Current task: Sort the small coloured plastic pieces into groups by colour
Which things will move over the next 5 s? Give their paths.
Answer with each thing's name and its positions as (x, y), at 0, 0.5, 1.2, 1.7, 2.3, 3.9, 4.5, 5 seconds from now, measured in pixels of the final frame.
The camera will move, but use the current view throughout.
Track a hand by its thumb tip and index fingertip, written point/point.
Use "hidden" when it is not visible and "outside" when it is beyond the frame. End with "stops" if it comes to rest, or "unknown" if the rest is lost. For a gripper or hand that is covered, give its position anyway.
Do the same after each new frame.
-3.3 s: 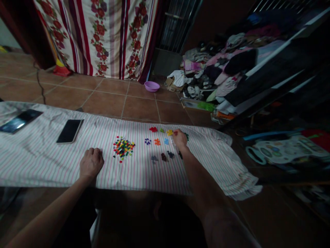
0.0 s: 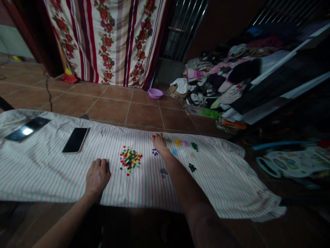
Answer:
small yellow plastic piece: hidden hidden hidden hidden hidden (154, 162) (171, 139) (169, 139)

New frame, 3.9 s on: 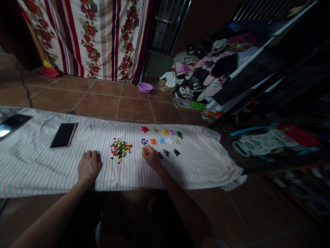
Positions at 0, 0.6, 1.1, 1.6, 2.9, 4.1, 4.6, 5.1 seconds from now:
small yellow plastic piece: (143, 149) (159, 129) (157, 129) hidden hidden hidden hidden hidden
small dark green plastic piece: hidden hidden hidden hidden (131, 152) (179, 141) (181, 139) (184, 137)
right hand: (144, 152)/(142, 150) (161, 131)/(158, 129) (159, 131)/(156, 129) unknown

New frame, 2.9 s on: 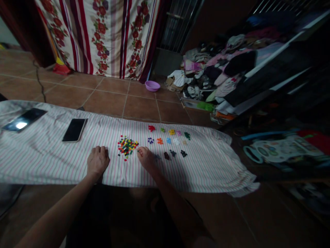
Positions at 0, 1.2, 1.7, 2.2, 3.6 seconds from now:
small dark green plastic piece: (138, 151) (187, 143) (190, 141) (193, 139) (193, 139)
right hand: (140, 153)/(137, 151) (187, 141)/(186, 141) unknown

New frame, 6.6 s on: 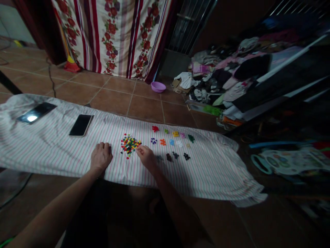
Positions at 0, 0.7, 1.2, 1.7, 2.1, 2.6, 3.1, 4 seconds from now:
small dark green plastic piece: hidden (137, 150) (154, 150) (179, 147) (195, 146) (195, 140) hidden hidden
right hand: (138, 151)/(136, 150) (138, 153)/(136, 152) (154, 151)/(153, 149) unknown

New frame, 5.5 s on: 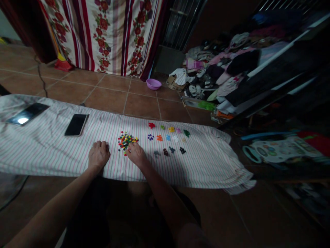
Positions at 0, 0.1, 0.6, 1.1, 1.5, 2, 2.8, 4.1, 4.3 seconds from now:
small red plastic piece: hidden hidden (135, 147) (148, 144) (155, 140) (159, 131) (155, 127) hidden hidden
right hand: (128, 150)/(128, 150) (128, 150)/(128, 151) (135, 150)/(134, 149) (149, 145)/(148, 143) (155, 141)/(155, 140) (159, 131)/(157, 130) (157, 129)/(154, 126) (137, 144)/(136, 144) (139, 144)/(138, 145)

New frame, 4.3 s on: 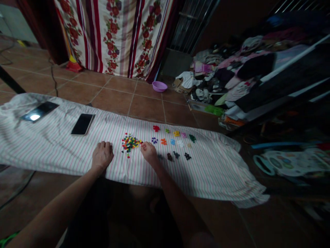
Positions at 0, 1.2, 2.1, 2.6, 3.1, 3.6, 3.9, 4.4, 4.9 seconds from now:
small red plastic piece: (142, 144) (161, 132) hidden hidden hidden hidden hidden hidden hidden
small black plastic piece: hidden hidden hidden (132, 145) (134, 149) (140, 155) (151, 155) (185, 160) (192, 159)
left hand: (111, 147)/(110, 148) (111, 147)/(110, 148) (111, 146)/(110, 147) (110, 147)/(111, 147) (114, 155)/(113, 150) stops
right hand: (142, 147)/(141, 147) (163, 134)/(159, 132) (139, 145)/(135, 144) (133, 150)/(129, 146) (134, 150)/(135, 148) (142, 156)/(142, 154) (152, 156)/(152, 154) (185, 162)/(184, 159) (194, 163)/(191, 159)

